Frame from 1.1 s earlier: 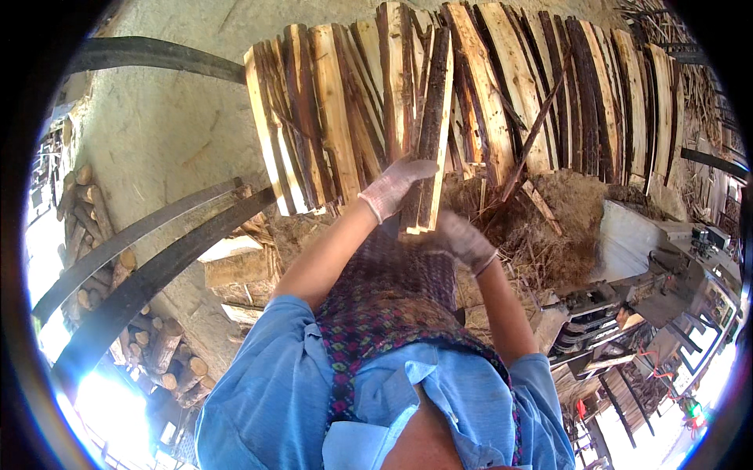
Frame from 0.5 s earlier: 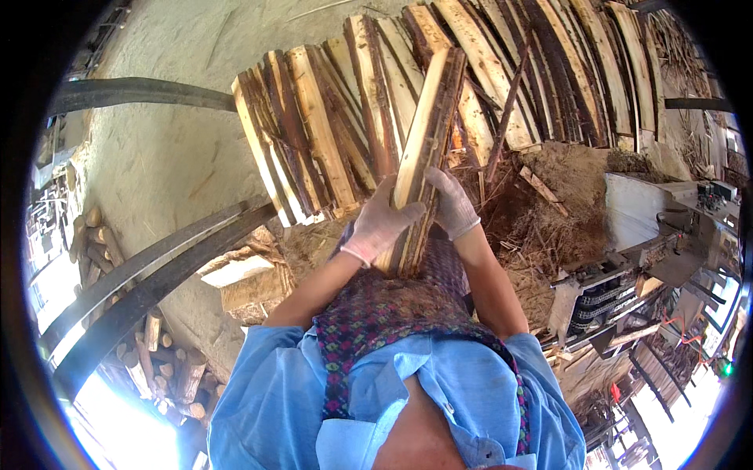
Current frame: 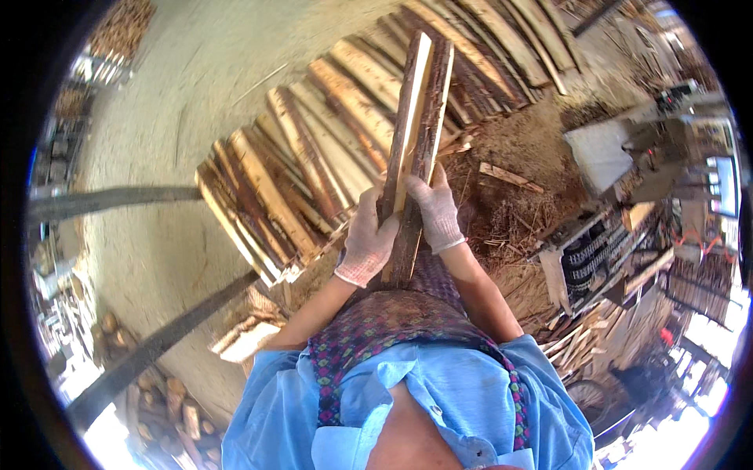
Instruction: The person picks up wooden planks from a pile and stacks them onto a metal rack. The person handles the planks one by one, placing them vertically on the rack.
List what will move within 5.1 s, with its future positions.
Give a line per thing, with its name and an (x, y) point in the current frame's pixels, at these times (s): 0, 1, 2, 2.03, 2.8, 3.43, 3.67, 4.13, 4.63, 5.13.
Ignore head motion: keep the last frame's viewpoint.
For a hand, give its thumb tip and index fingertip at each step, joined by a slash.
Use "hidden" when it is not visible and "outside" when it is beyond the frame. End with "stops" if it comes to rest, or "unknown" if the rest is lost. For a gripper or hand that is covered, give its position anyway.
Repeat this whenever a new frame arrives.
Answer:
bark-edged wooden planks: (416, 153) (642, 260) (646, 192) (648, 197) (652, 211) stops
left hand: (395, 214)/(385, 192) (515, 210)/(518, 173) (451, 188)/(441, 179) (456, 184)/(446, 175) (476, 206)/(472, 197) (450, 190)/(447, 182) (471, 186)/(464, 175) (476, 185)/(466, 175) (479, 185)/(470, 175) (490, 173)/(486, 166)
right hand: (407, 178)/(419, 159) (637, 246)/(627, 249) (641, 189)/(646, 203) (641, 189)/(646, 202) (571, 324)/(575, 328) (483, 304)/(475, 304) (493, 302)/(485, 302) (482, 307)/(476, 306) (487, 299)/(482, 297) (481, 298)/(474, 300)

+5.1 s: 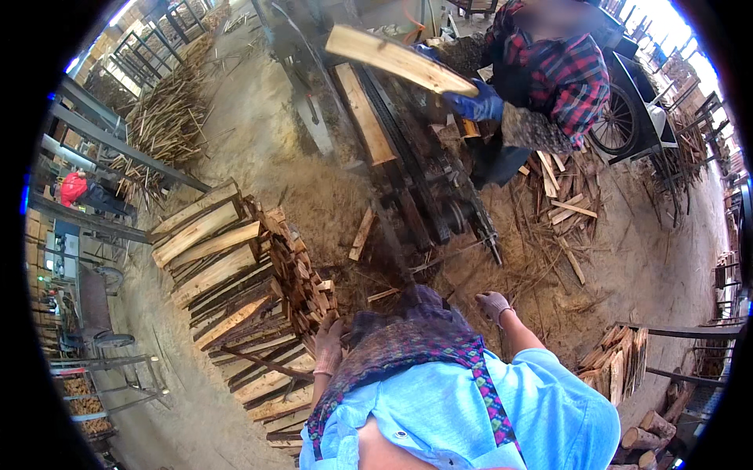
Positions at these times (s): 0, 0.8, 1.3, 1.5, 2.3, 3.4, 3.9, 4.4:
left hand: (339, 320)/(336, 312) (334, 325)/(333, 317) (338, 324)/(334, 317) (341, 325)/(336, 317) (347, 323)/(342, 317) (330, 292)/(332, 285) (332, 272)/(330, 266) (334, 241)/(335, 240)
right hand: (474, 297)/(476, 302) (468, 317)/(469, 324) (470, 306)/(471, 313) (473, 304)/(473, 305) (478, 295)/(478, 302) (475, 316)/(474, 321) (462, 332)/(460, 334) (459, 355)/(453, 357)

